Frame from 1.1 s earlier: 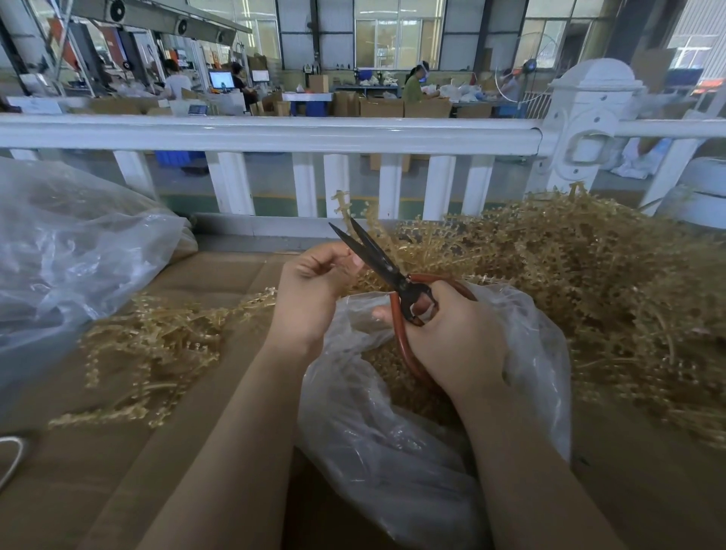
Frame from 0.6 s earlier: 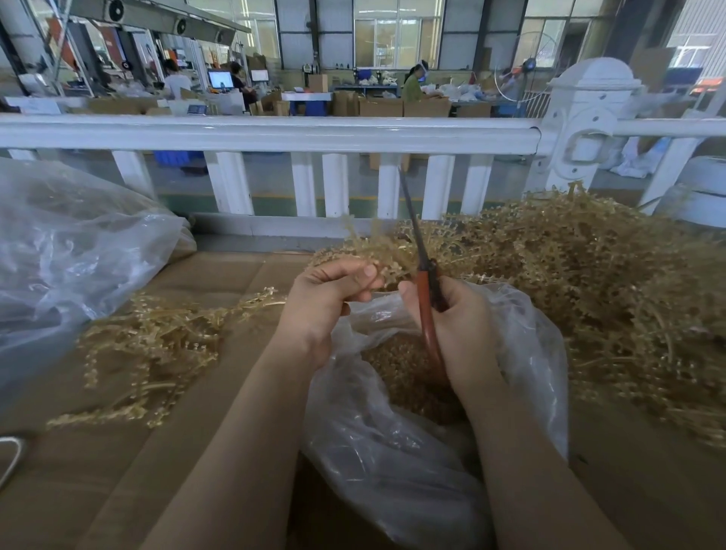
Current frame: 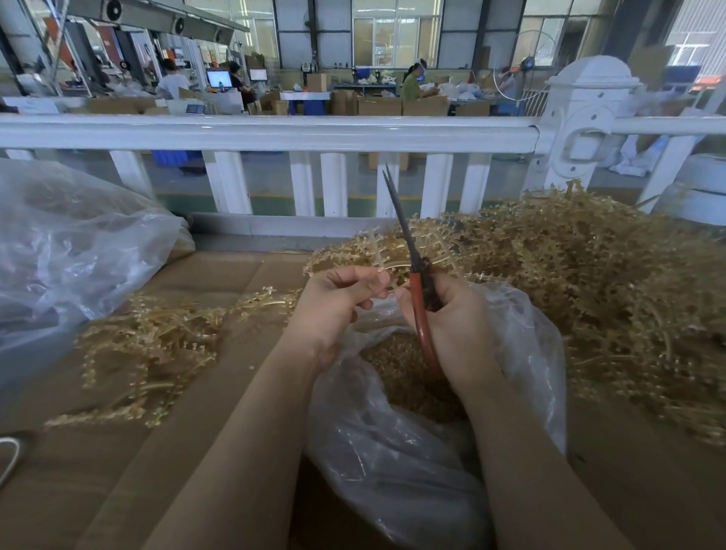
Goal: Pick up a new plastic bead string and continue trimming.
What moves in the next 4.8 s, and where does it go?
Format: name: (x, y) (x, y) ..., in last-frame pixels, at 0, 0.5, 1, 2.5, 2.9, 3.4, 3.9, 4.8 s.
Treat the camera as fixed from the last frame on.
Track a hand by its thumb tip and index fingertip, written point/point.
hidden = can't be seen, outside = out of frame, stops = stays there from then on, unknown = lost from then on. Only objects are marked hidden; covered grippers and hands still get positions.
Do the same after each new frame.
red-handled scissors: (417, 266) (401, 283) (398, 283) (396, 284) (392, 292) (417, 265) (414, 267) (399, 285)
gold plastic bead sprig: (369, 256) (383, 243) (376, 242) (374, 240) (365, 230) (366, 256) (365, 256) (385, 245)
left hand: (392, 276)/(390, 281) (357, 261)/(367, 260) (355, 267)/(368, 258) (355, 261)/(363, 254) (332, 263)/(340, 259) (381, 278)/(388, 276) (388, 287)/(390, 282) (355, 270)/(357, 272)
right hand: (394, 289)/(401, 297) (377, 301)/(412, 300) (375, 306)/(419, 316) (369, 308)/(421, 324) (370, 310)/(399, 313) (397, 283)/(408, 311) (394, 290)/(403, 304) (373, 303)/(410, 304)

